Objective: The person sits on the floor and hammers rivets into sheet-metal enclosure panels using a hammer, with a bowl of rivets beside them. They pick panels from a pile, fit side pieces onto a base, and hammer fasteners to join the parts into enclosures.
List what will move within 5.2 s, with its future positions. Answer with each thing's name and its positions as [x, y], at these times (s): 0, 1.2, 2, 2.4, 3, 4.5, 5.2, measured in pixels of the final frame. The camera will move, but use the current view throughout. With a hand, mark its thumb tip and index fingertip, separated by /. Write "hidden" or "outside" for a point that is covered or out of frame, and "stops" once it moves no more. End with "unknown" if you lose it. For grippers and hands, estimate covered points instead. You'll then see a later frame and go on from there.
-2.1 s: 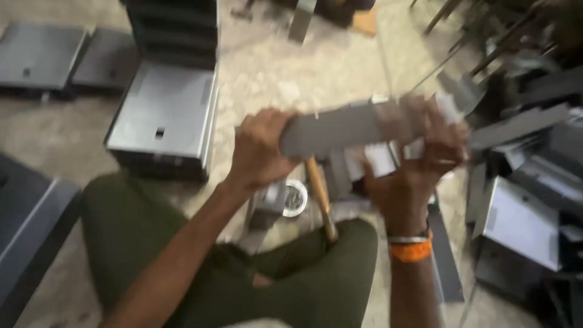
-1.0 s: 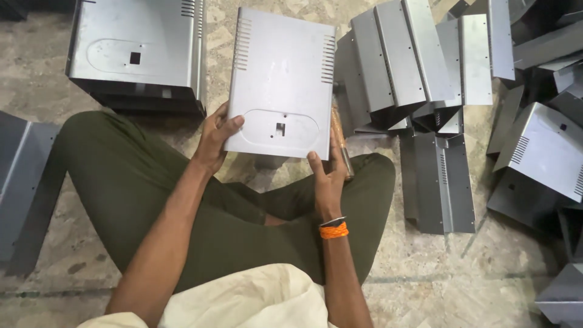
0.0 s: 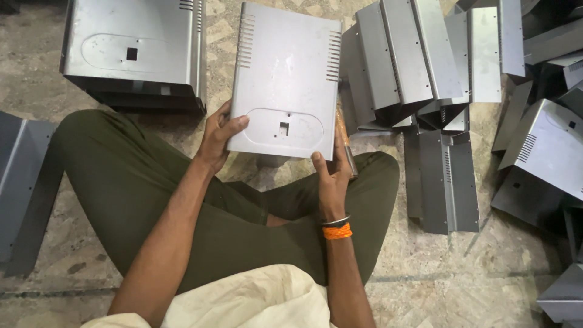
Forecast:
wooden-handled hammer: [344, 135] [344, 135] [344, 135] [344, 135] [377, 83] [498, 112] [422, 107]
left hand: [243, 121]/[246, 99] [248, 120]/[250, 101] [244, 115]/[246, 97] [251, 114]/[253, 98] stops
right hand: [314, 153]/[334, 128] [321, 152]/[337, 130] outside [355, 133]/[360, 126] [356, 122]/[366, 112] [414, 150]/[407, 143] [373, 138]/[368, 136]

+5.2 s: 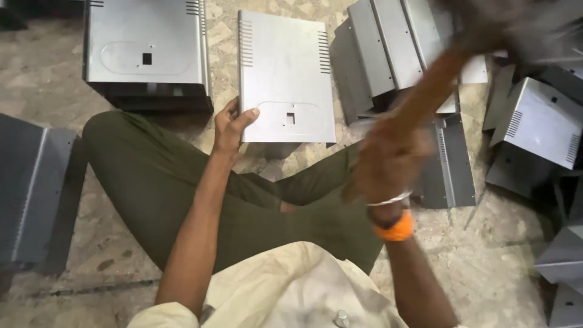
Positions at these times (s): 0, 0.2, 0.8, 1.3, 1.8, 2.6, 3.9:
vented sheet-metal cover panel: [286, 78] [285, 76] [284, 80] [267, 58] [287, 53] [111, 16] [150, 39]
wooden-handled hammer: [426, 98] [327, 134] [327, 126] [341, 91] [342, 98] [344, 119] [344, 119]
left hand: [254, 112]/[251, 96] [254, 111]/[251, 96] [255, 115]/[253, 99] [224, 114]/[231, 108] [237, 108]/[245, 82] [202, 49]/[194, 27] [252, 111]/[250, 107]
right hand: [377, 130]/[372, 128] [320, 156]/[326, 162] [322, 151]/[329, 151] [342, 118]/[350, 97] [348, 92]/[330, 84] [331, 117]/[330, 110] [307, 136]/[307, 131]

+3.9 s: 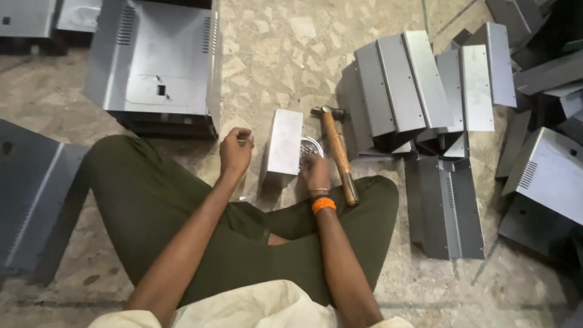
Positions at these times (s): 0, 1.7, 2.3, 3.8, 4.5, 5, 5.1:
left hand: [250, 137]/[249, 133] outside/[555, 300] [247, 138]/[248, 136] [256, 157]/[260, 149] stops
right hand: [302, 164]/[303, 159] [295, 158]/[297, 151] [299, 163]/[299, 147] [284, 165]/[283, 157] [274, 167]/[276, 149] [296, 156]/[296, 150] [294, 154]/[291, 145]

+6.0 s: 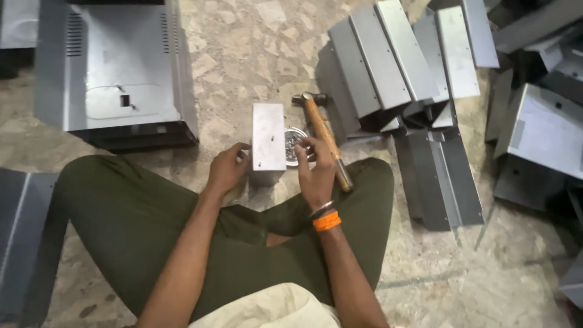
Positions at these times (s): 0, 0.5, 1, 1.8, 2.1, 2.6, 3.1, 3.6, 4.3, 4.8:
vented sheet-metal cover panel: [442, 179] [442, 179] [444, 175] [411, 109] [308, 100] [269, 110] [266, 116] stops
left hand: [247, 159]/[248, 148] [245, 159]/[246, 149] [245, 165]/[245, 149] [235, 122]/[238, 107] [252, 115]/[250, 93] [231, 143]/[235, 130] stops
right hand: [297, 149]/[303, 140] [422, 163]/[438, 156] [426, 198]/[445, 194] [469, 154]/[452, 157] [383, 103]/[359, 97] [305, 154]/[313, 134] [297, 161]/[311, 134] [298, 161]/[310, 134] [299, 159]/[311, 132] [303, 159]/[315, 139]

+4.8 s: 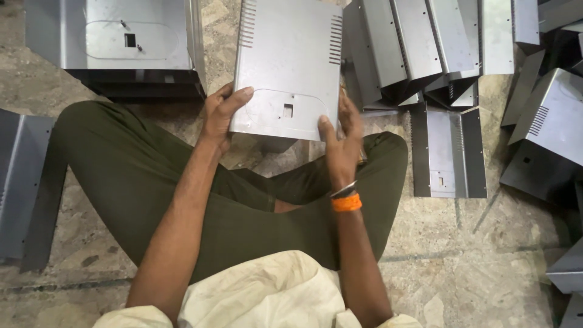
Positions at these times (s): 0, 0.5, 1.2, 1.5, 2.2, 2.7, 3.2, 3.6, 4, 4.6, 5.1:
vented sheet-metal cover panel: [288, 66] [287, 65] [281, 62] [282, 58] [279, 59] [267, 43] [242, 39] [232, 48] [241, 54] [241, 55] [251, 53]
wooden-handled hammer: [345, 105] [345, 105] [345, 105] [343, 89] [390, 119] [343, 88] [364, 97] stops
left hand: [248, 93]/[252, 83] [247, 94]/[250, 85] [242, 91]/[243, 82] [242, 87]/[245, 79] [238, 89]/[243, 79] [212, 83]/[229, 85] [213, 87]/[228, 101] [219, 89]/[241, 88] [223, 96]/[241, 94] [221, 100]/[239, 95] [211, 87]/[233, 97]
right hand: [324, 118]/[340, 97] [299, 204]/[298, 205] [343, 102]/[345, 101] [333, 99]/[347, 94] [362, 139]/[368, 138] [345, 99]/[351, 90] [293, 116]/[289, 101] [284, 122]/[282, 118] [281, 124]/[286, 103] [290, 103]/[297, 93] [296, 100]/[301, 93]

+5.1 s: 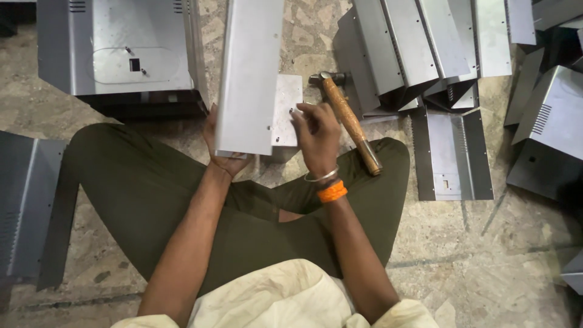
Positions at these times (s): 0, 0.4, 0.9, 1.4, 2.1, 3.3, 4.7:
vented sheet-metal cover panel: [250, 75] [279, 74] [288, 80] [289, 81] [287, 83] [285, 80] [285, 77]
left hand: [213, 108]/[234, 116] [228, 112]/[240, 100] [241, 115]/[246, 96] [242, 115]/[248, 96] [244, 114]/[250, 99] [242, 111]/[248, 98] [243, 108]/[247, 95]
right hand: [294, 116]/[299, 109] [347, 130]/[341, 115] [316, 147]/[327, 124] [317, 148]/[331, 126] [320, 144]/[331, 124] [319, 139]/[328, 120] [321, 134]/[326, 116]

